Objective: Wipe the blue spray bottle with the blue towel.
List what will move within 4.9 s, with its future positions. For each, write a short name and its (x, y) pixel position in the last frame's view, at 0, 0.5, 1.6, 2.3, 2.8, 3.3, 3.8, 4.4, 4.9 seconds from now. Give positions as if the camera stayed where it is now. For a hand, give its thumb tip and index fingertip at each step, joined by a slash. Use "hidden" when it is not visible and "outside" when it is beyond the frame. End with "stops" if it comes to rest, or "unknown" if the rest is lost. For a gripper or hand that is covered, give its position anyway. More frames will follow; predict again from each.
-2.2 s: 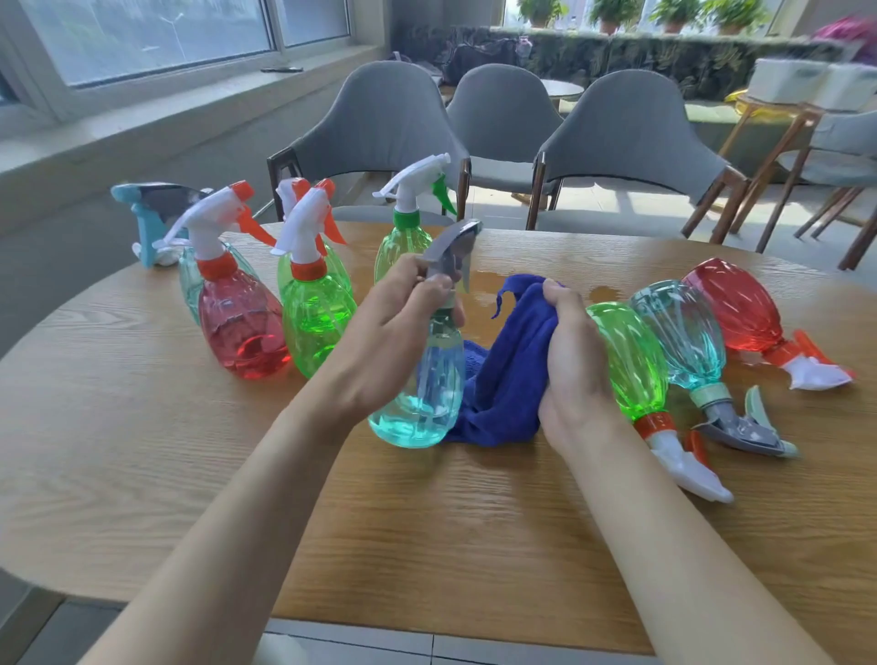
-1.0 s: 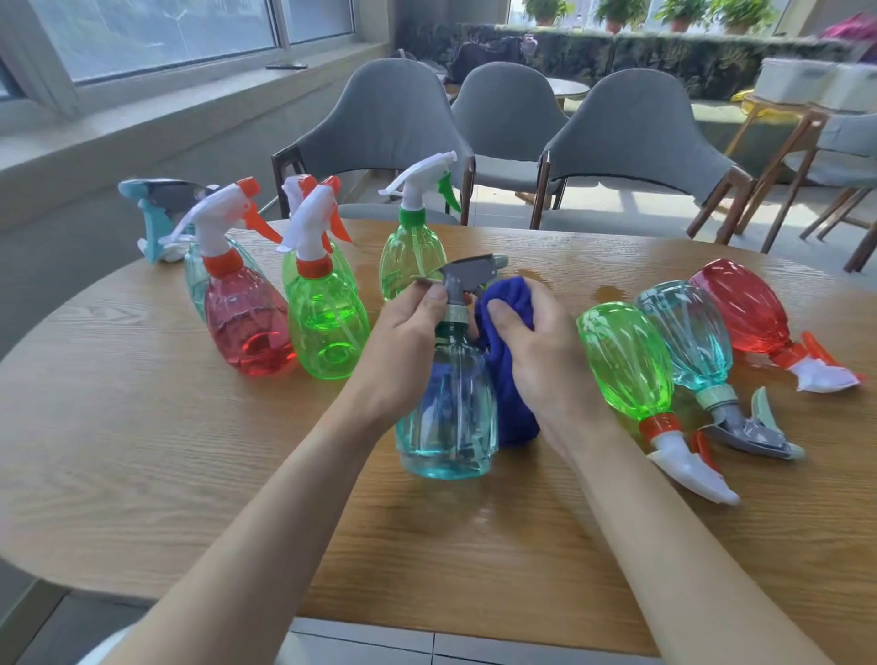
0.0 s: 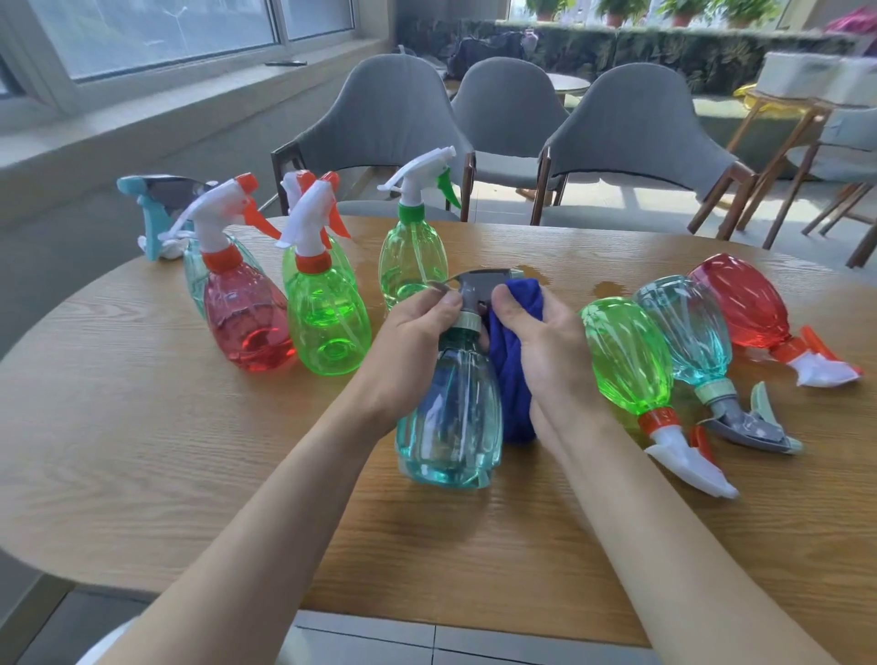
light blue spray bottle with grey trigger: (452, 400) (456, 394) (452, 380) (432, 383) (462, 386) (494, 387) (472, 380) (477, 379) (479, 376)
dark blue towel: (513, 363) (515, 367) (500, 357) (457, 328) (475, 314) (497, 333) (471, 305) (486, 302) (479, 297)
left hand: (452, 296)/(476, 321) (442, 293)/(472, 324) (421, 284)/(461, 320) (409, 270)/(440, 279) (422, 270)/(458, 276) (485, 279)/(483, 274) (443, 283)/(454, 285) (455, 289)/(458, 273) (458, 279)/(460, 262)
right hand: (496, 292)/(486, 299) (514, 296)/(485, 306) (487, 300)/(512, 313) (444, 324)/(438, 287) (453, 302)/(457, 309) (496, 273)/(486, 310) (477, 299)/(474, 288) (484, 290)/(476, 287) (488, 298)/(466, 287)

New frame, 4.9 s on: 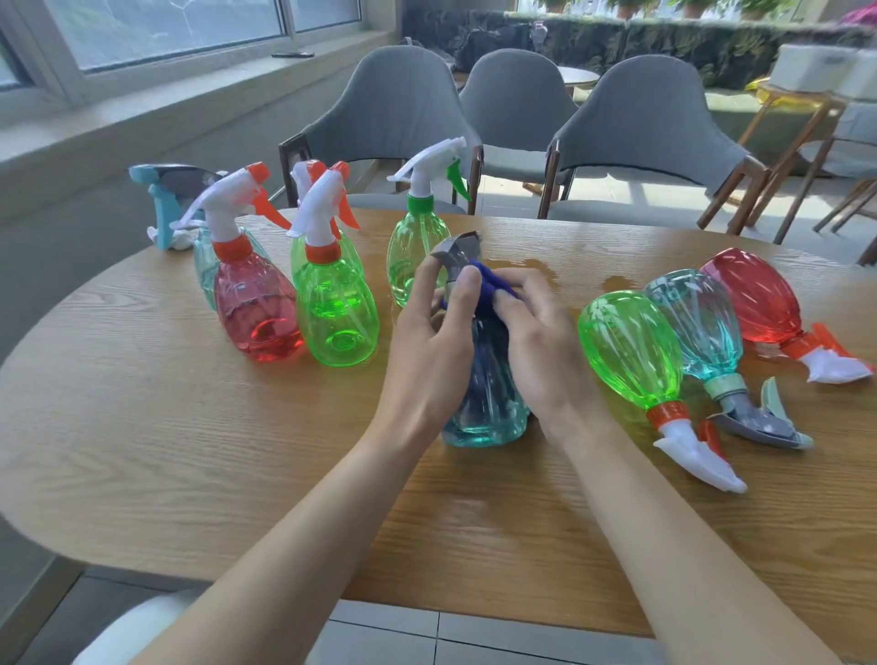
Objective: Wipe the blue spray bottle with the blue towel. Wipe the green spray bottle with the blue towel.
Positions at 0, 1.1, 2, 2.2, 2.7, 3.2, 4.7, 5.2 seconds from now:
light blue spray bottle with grey trigger: (488, 367) (488, 364) (488, 364) (498, 358) (486, 367) (434, 303) (420, 285) (420, 285)
dark blue towel: (489, 288) (491, 286) (513, 300) (529, 300) (528, 322) (483, 358) (558, 343) (638, 350)
green spray bottle with white and orange trigger: (636, 357) (636, 357) (636, 357) (636, 357) (636, 357) (636, 357) (636, 357) (622, 329)
left hand: (468, 270)/(470, 253) (464, 280)/(454, 254) (458, 294)/(456, 265) (474, 291)/(462, 268) (510, 303)/(486, 326) (456, 258)/(429, 256) (505, 310)/(520, 275) (583, 350)/(639, 300)
right hand: (498, 289)/(476, 278) (513, 282)/(493, 271) (476, 283)/(497, 294) (503, 277)/(507, 289) (546, 280)/(551, 279) (480, 380)/(478, 302) (570, 305)/(576, 268) (663, 298)/(669, 263)

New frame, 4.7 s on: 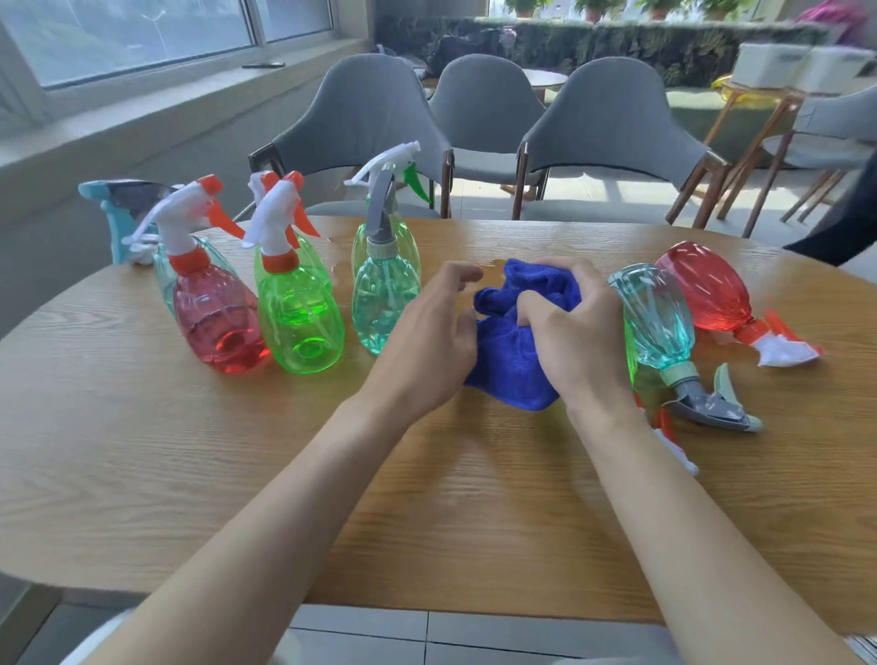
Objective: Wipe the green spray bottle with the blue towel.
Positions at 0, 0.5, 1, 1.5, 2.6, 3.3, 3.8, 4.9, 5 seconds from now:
dark blue towel: (514, 340) (589, 344) (590, 353) (559, 359) (522, 353) (534, 357) (518, 323) (495, 269) (501, 263)
green spray bottle with white and orange trigger: (630, 357) (564, 324) (561, 341) (527, 351) (485, 323) (492, 275) (475, 275) (478, 305) (486, 303)
left hand: (464, 311)/(477, 276) (541, 347)/(592, 295) (548, 365)/(584, 306) (534, 376)/(547, 312) (482, 360)/(459, 297) (504, 285)/(479, 298) (506, 275)/(444, 265) (521, 333)/(463, 284) (528, 330)/(456, 279)
right hand: (523, 303)/(526, 267) (609, 292)/(613, 259) (608, 290)/(615, 255) (570, 297)/(571, 260) (534, 293)/(541, 262) (530, 302)/(560, 273) (523, 281)/(520, 254) (509, 275)/(496, 248) (520, 268)/(509, 239)

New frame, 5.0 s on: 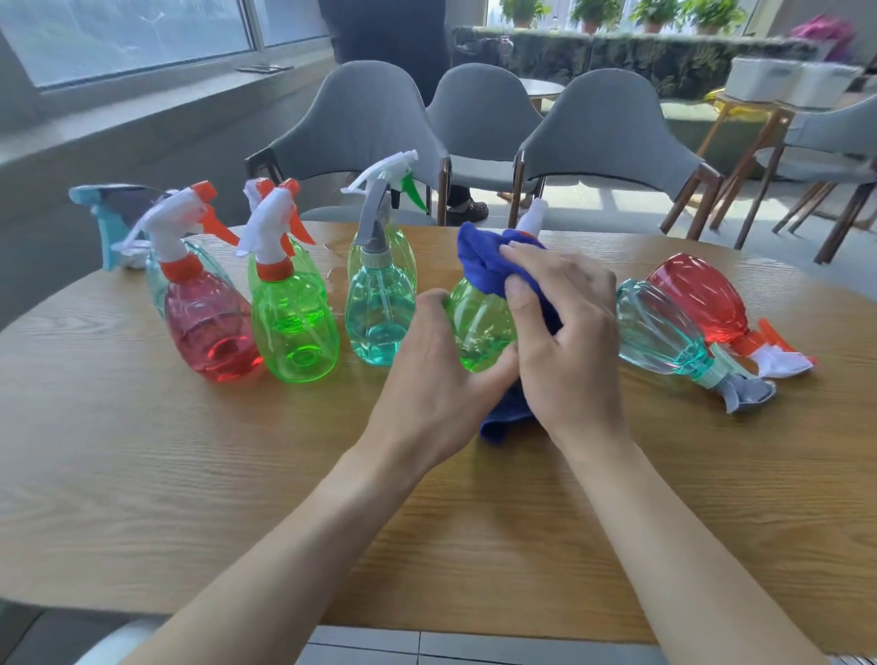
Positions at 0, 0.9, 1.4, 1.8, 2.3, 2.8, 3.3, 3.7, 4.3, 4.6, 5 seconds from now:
dark blue towel: (499, 274) (499, 279) (537, 354) (535, 384) (530, 385) (511, 295) (506, 283) (512, 291) (499, 377) (495, 363) (494, 387)
green spray bottle with white and orange trigger: (484, 315) (465, 303) (495, 299) (502, 315) (498, 303) (464, 305) (465, 317) (475, 321) (475, 275) (452, 283) (475, 293)
left hand: (526, 342)/(453, 289) (490, 320)/(448, 302) (482, 298)/(489, 311) (497, 322)/(489, 322) (497, 315)/(488, 320) (501, 344)/(439, 310) (510, 371)/(435, 295) (509, 368)/(442, 302) (479, 296)/(457, 290) (474, 300)/(435, 285) (449, 278)/(462, 296)
right hand: (517, 279)/(506, 250) (509, 287)/(506, 257) (544, 288)/(552, 301) (550, 263)/(535, 280) (545, 259)/(520, 246) (494, 287)/(480, 248) (486, 291)/(482, 252) (497, 285)/(487, 252) (530, 283)/(475, 284) (498, 280)/(486, 250) (463, 300)/(471, 278)

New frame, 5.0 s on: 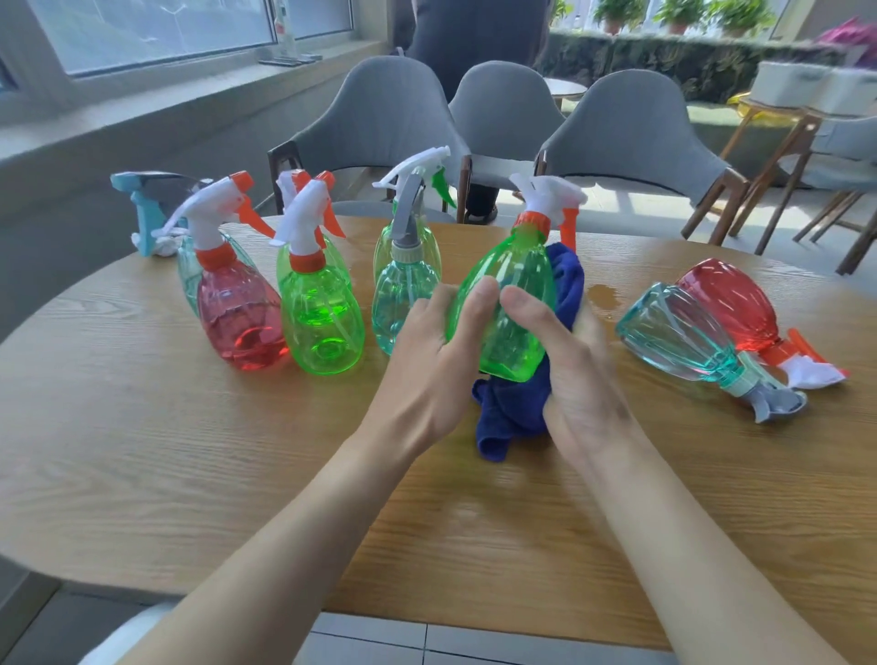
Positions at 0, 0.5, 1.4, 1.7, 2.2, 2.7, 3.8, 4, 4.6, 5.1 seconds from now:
dark blue towel: (525, 387) (526, 366) (545, 385) (555, 378) (531, 367) (510, 331) (528, 368) (516, 362) (524, 388) (502, 363)
green spray bottle with white and orange trigger: (510, 291) (485, 280) (525, 302) (533, 302) (504, 289) (469, 263) (515, 272) (498, 268) (511, 285) (482, 272)
left hand: (487, 275)/(494, 293) (509, 290)/(453, 248) (543, 357)/(501, 269) (545, 357)/(508, 272) (533, 315)/(477, 250) (473, 279)/(442, 250) (527, 304)/(493, 240) (506, 276)/(477, 234) (469, 263)/(493, 253) (459, 252)/(464, 241)
right hand: (499, 298)/(503, 276) (534, 285)/(507, 266) (579, 267)/(548, 268) (596, 250)/(555, 246) (530, 279)/(519, 248) (487, 309)/(512, 243) (522, 280)/(513, 280) (496, 300)/(507, 258) (524, 263)/(500, 283) (490, 292)/(483, 279)

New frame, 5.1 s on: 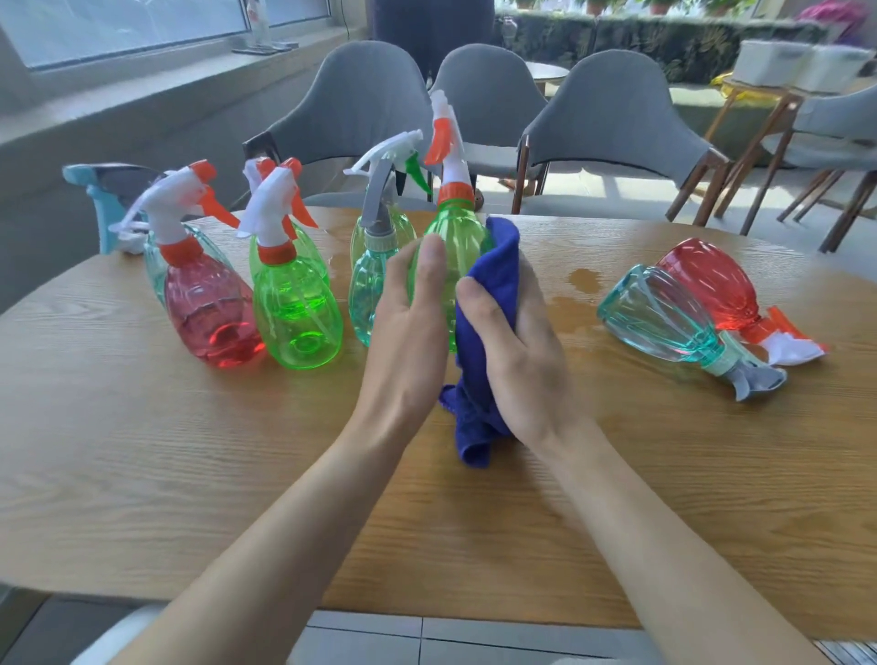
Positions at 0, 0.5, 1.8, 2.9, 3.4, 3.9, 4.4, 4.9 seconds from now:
dark blue towel: (478, 350) (492, 390) (450, 364) (501, 400) (495, 412) (505, 415) (501, 405) (501, 420)
green spray bottle with white and orange trigger: (456, 258) (476, 274) (450, 242) (479, 298) (493, 300) (505, 272) (502, 275) (506, 301)
left hand: (431, 237)/(438, 226) (457, 256)/(472, 248) (400, 231)/(437, 225) (449, 249)/(499, 269) (466, 258)/(488, 250) (510, 296)/(485, 239) (519, 278)/(496, 235) (558, 334)/(476, 261)
right hand: (463, 277)/(456, 264) (487, 260)/(475, 266) (450, 292)/(457, 275) (511, 257)/(466, 268) (518, 257)/(464, 270) (529, 235)/(494, 274) (511, 260)/(484, 261) (525, 267)/(504, 285)

